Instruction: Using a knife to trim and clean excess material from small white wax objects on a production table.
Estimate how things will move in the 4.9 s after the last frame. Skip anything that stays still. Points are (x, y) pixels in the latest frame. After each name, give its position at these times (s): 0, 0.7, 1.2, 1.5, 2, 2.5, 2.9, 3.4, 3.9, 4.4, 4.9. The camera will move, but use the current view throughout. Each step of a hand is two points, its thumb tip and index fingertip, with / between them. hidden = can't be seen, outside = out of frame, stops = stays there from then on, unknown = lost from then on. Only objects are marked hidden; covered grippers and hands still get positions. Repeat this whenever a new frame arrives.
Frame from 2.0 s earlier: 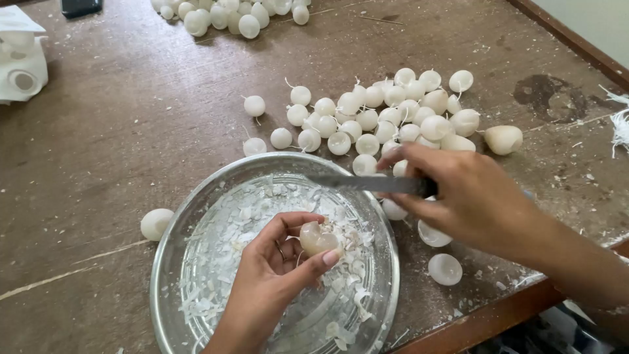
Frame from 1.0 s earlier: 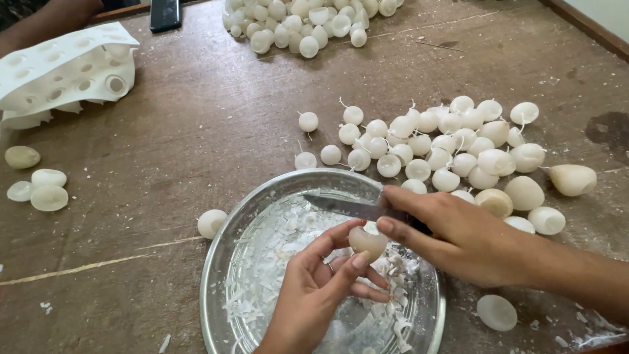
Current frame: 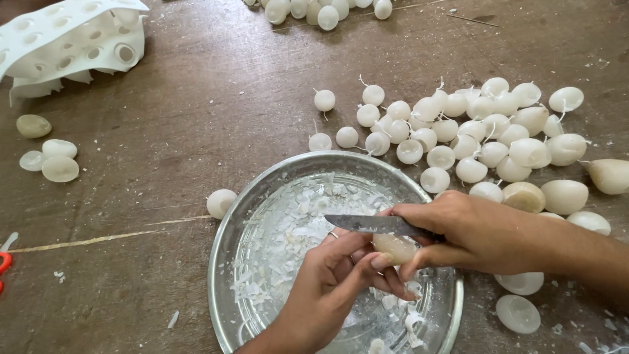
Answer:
knife with blue handle: (425, 227) (428, 233) (425, 230) (419, 232) (417, 221) (419, 230) (417, 241) (412, 245) (407, 232) (426, 210) (415, 204)
beige egg-shaped wax piece: (395, 248) (398, 251) (398, 252) (395, 252) (388, 243) (394, 251) (395, 261) (394, 264) (383, 246) (323, 205) (262, 185)
left hand: (378, 257)/(398, 252) (377, 259)/(396, 254) (380, 255)/(401, 233) (378, 256)/(397, 227) (374, 244)/(386, 246) (375, 259)/(388, 228) (371, 278)/(395, 249) (375, 248)/(394, 269) (374, 242)/(389, 238) (297, 205)/(327, 212) (245, 174)/(274, 183)
right hand: (407, 276)/(377, 218) (414, 272)/(409, 254) (414, 279)/(404, 238) (413, 282)/(411, 236) (407, 266)/(419, 236) (417, 276)/(423, 239) (419, 294)/(421, 245) (412, 300)/(418, 248) (402, 275)/(411, 236) (396, 259)/(399, 221) (398, 188)/(384, 197)

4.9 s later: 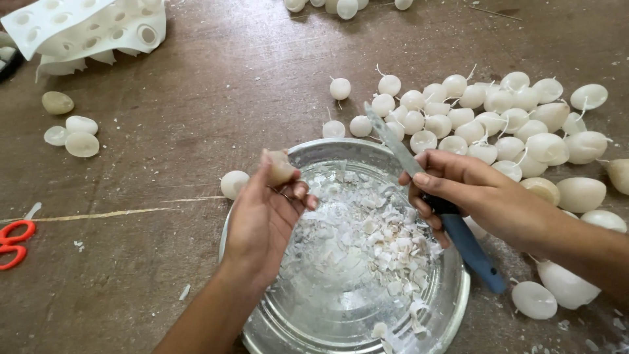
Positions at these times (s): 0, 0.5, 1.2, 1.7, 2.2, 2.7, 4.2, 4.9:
knife with blue handle: (432, 194) (428, 209) (434, 216) (455, 196) (433, 222) (426, 223) (431, 230) (485, 137)
beige egg-shaped wax piece: (278, 168) (382, 220) (401, 239) (198, 151) (386, 232) (396, 244) (397, 246) (362, 203)
left hand: (262, 156)/(290, 166) (384, 232)/(387, 205) (399, 253)/(416, 235) (201, 146)/(208, 126) (383, 238)/(396, 195) (395, 252)/(406, 266) (396, 253)/(406, 209) (373, 219)/(370, 184)
right hand: (416, 176)/(400, 186) (429, 207)/(391, 175) (420, 261)/(385, 200) (425, 213)/(410, 150) (412, 267)/(374, 198) (409, 257)/(372, 207) (416, 254)/(379, 216) (452, 148)/(444, 132)

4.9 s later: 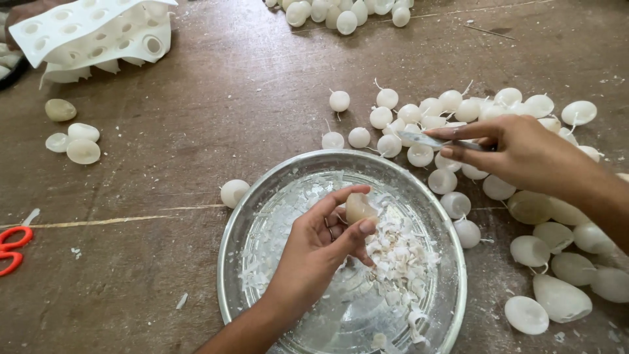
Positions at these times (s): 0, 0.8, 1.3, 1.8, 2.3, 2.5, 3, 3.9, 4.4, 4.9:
knife with blue handle: (482, 148) (444, 198) (433, 224) (430, 229) (436, 212) (444, 229) (432, 196) (387, 165) (467, 256) (464, 194)
beige egg-shaped wax piece: (361, 209) (372, 210) (399, 241) (390, 228) (382, 219) (323, 174) hidden hidden hidden (352, 221)
round steel plate with wax shavings: (342, 262) (342, 262) (342, 262) (342, 262) (342, 262) (342, 262) (293, 206) (271, 156) (328, 245) (352, 261)
white oval wax candle: (235, 193) (235, 193) (235, 193) (235, 193) (235, 193) (235, 193) (235, 193) (165, 156) (185, 157) (173, 166)
left hand: (371, 225)/(369, 191) (368, 226)/(370, 193) (387, 252)/(403, 216) (382, 237)/(386, 201) (378, 235)/(373, 199) (331, 194)/(322, 164) (230, 185)/(202, 207) (187, 155)/(172, 156) (196, 160)/(195, 142) (366, 235)/(361, 225)
right hand: (449, 158)/(441, 142) (416, 215)/(401, 196) (414, 271)/(438, 232) (408, 246)/(413, 245) (422, 210)/(429, 231) (402, 261)/(426, 245) (395, 210)/(393, 203) (354, 177)/(355, 167) (441, 268)/(419, 275) (445, 225)/(444, 209)

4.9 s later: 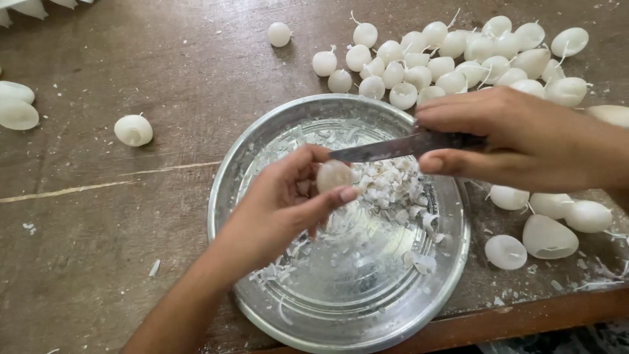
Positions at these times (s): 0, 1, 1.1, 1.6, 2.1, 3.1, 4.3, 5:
knife with blue handle: (447, 141) (417, 163) (406, 169) (406, 164) (399, 179) (399, 191) (400, 188) (413, 162)
beige egg-shaped wax piece: (334, 178) (369, 194) (372, 194) (365, 190) (362, 189) (356, 176) (359, 184) (319, 152)
left hand: (349, 190)/(344, 182) (372, 210)/(383, 181) (363, 211)/(382, 192) (354, 210)/(368, 170) (351, 205)/(355, 172) (354, 204)/(349, 154) (356, 203)/(344, 158) (336, 174)/(313, 136)
right hand: (429, 174)/(427, 159) (398, 197)/(388, 159) (392, 235)/(396, 177) (378, 223)/(406, 174) (375, 212)/(383, 191) (384, 204)/(396, 228) (377, 201)/(373, 205) (380, 199)/(385, 176)

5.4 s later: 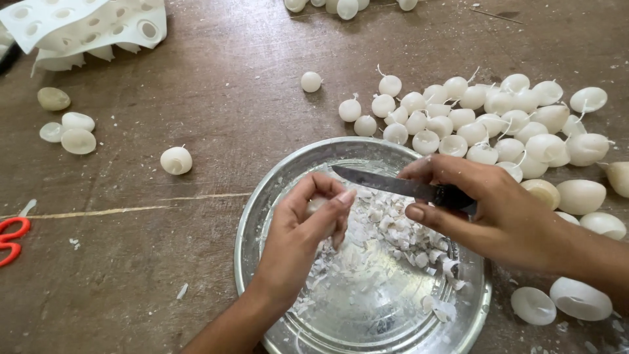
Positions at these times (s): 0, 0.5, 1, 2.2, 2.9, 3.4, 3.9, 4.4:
knife with blue handle: (437, 194) (419, 211) (426, 221) (415, 253) (394, 244) (430, 197) (432, 205) (436, 201)
beige egg-shaped wax piece: (320, 206) hidden hidden hidden (331, 189) (337, 176) (395, 216) (407, 224)
right hand: (409, 212)/(404, 194) (405, 211)/(388, 194) (407, 216)/(386, 204) (434, 168)/(376, 237) (392, 264)/(384, 235) (424, 206)/(415, 188) (406, 251)/(419, 210) (417, 268)/(438, 206)

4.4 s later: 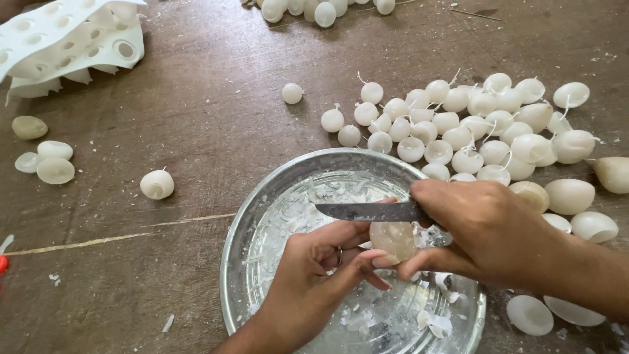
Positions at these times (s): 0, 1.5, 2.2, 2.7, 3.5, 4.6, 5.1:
beige egg-shaped wax piece: (393, 237) (386, 226) (390, 233) (384, 226) (394, 234) (391, 237) (387, 234)
left hand: (380, 255)/(394, 230) (378, 246)/(380, 196) (378, 249)/(384, 213) (370, 243)/(380, 226) (382, 251)/(390, 227) (379, 253)/(388, 232) (372, 254)/(378, 231)
right hand: (406, 282)/(425, 215) (399, 260)/(421, 212) (394, 265)/(427, 227) (391, 254)/(390, 224) (402, 267)/(431, 203) (401, 274)/(427, 231) (398, 266)/(413, 232)

